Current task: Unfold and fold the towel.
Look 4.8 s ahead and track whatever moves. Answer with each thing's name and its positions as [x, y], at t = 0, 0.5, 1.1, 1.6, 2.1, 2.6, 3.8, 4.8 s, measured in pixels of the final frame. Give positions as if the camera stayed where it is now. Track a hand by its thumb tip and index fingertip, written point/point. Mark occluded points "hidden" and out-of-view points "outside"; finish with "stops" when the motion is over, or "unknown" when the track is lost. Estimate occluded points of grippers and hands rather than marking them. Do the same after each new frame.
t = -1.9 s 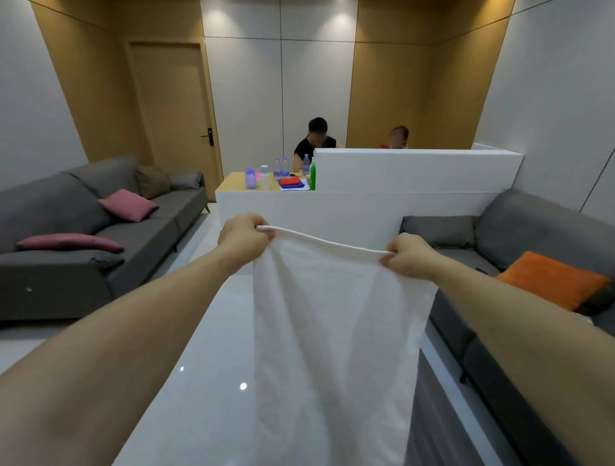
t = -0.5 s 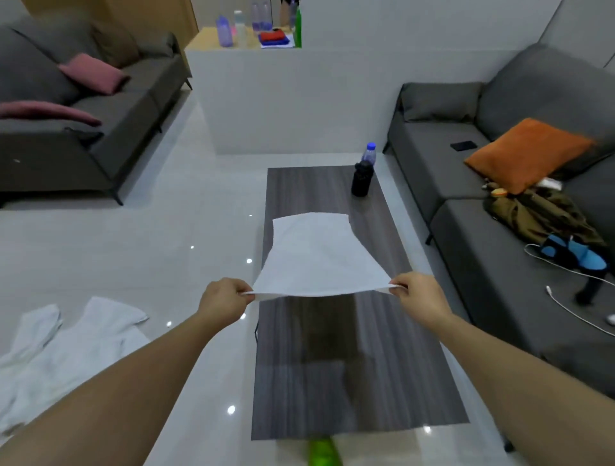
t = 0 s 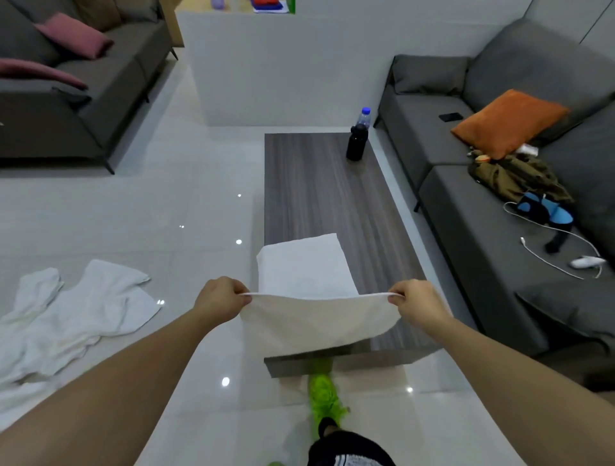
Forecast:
white towel: [312, 303] [315, 272] outside [352, 90] [347, 133] [353, 146] [362, 178] [341, 253]
left hand: [246, 294]/[247, 297] [249, 235]/[251, 240] outside [279, 21]/[280, 29] [266, 8]/[267, 19] [278, 19]/[281, 25] [290, 179]/[291, 184] [290, 227]/[286, 227]
right hand: [392, 297]/[390, 301] [369, 231]/[370, 237] outside [440, 38]/[432, 39] [479, 24]/[473, 22] [442, 36]/[438, 38] [439, 182]/[434, 185] [381, 216]/[380, 218]

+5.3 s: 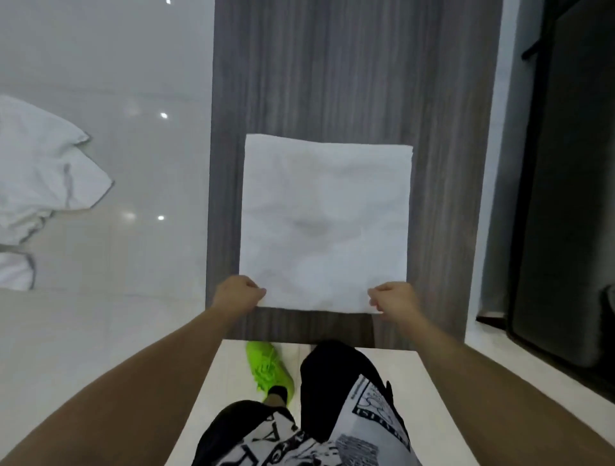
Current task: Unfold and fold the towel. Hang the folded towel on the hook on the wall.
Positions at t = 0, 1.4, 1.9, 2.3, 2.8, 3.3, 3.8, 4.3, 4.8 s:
white towel: [325, 226] outside hidden hidden hidden hidden hidden hidden hidden

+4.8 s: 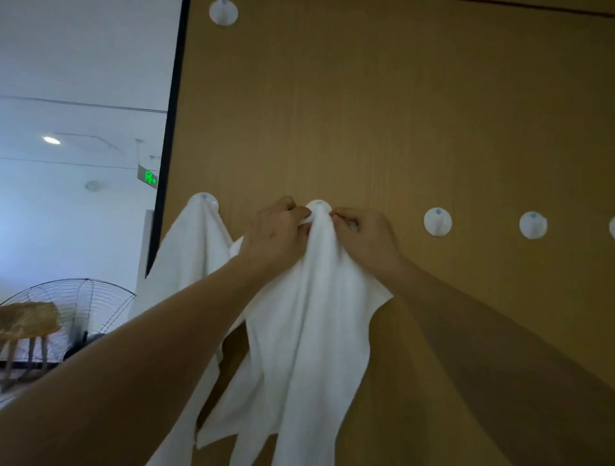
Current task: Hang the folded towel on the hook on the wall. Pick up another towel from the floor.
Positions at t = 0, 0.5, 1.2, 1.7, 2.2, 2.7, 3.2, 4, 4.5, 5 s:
white towel: [307, 336] [335, 373] [357, 389] outside hidden hidden hidden hidden hidden hidden
left hand: [304, 220]/[305, 214] [310, 245]/[313, 265] [292, 344]/[276, 325] unknown
right hand: [336, 216]/[323, 219] [325, 248]/[323, 252] [313, 345]/[320, 307] unknown

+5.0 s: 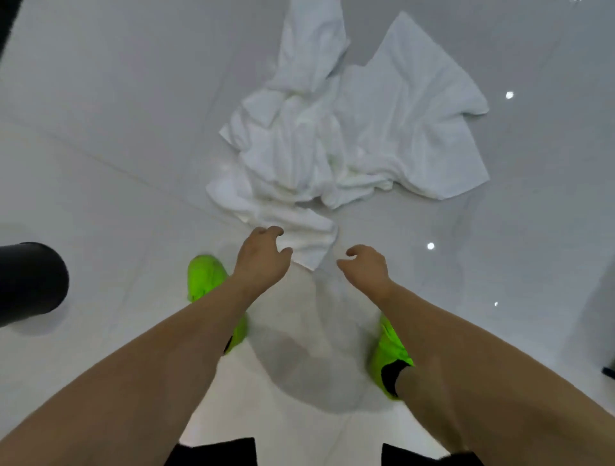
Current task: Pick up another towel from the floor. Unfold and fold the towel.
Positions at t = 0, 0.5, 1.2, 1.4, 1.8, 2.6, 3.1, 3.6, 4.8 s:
right hand: [337, 262]/[346, 255] [319, 240]/[322, 242] unknown

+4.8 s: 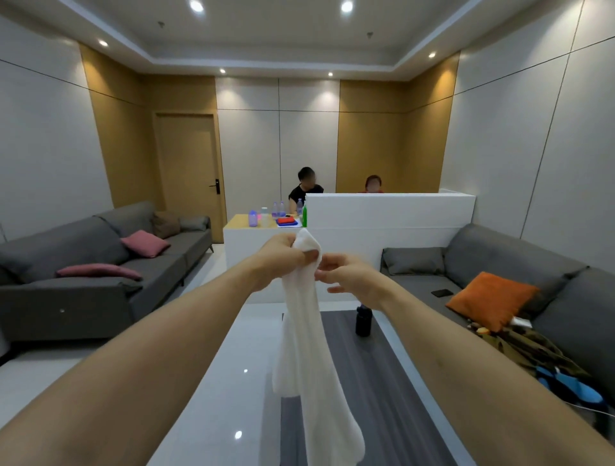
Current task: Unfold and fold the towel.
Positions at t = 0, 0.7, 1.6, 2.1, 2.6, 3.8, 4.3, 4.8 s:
white towel: [312, 360] [302, 318] [313, 304] [298, 269] [323, 246] [363, 447] [364, 434] [355, 273]
left hand: [318, 250]/[315, 246] [274, 196]/[272, 207] [264, 220]/[263, 219] [275, 210]/[274, 212] [292, 226]/[292, 227] outside [313, 415]/[308, 419] [314, 218]/[311, 220]
right hand: [313, 273]/[308, 268] [334, 278]/[337, 277] [359, 239]/[357, 240] [347, 213]/[346, 216] [365, 241]/[364, 241] outside [427, 425]/[420, 433] [399, 230]/[392, 231]

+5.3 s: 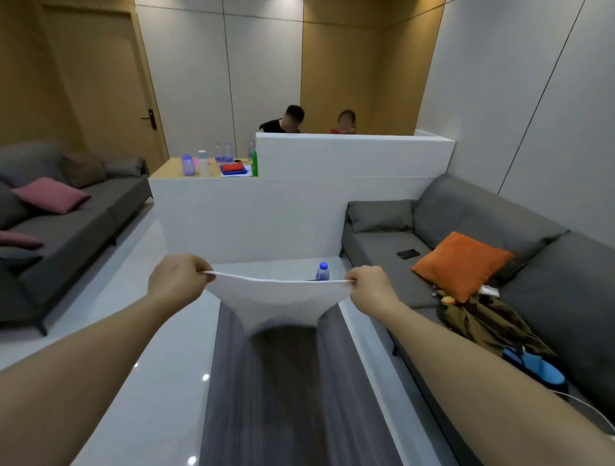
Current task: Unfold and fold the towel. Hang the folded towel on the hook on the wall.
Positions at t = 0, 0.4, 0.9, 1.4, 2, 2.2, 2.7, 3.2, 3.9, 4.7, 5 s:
white towel: [281, 303] [278, 445] outside outside outside outside outside outside hidden hidden hidden
left hand: [209, 273]/[211, 275] [193, 456]/[193, 456] outside [226, 452]/[222, 452] outside outside outside outside unknown
right hand: [362, 289]/[347, 286] [378, 455]/[362, 452] outside [359, 435]/[358, 438] outside outside outside outside unknown

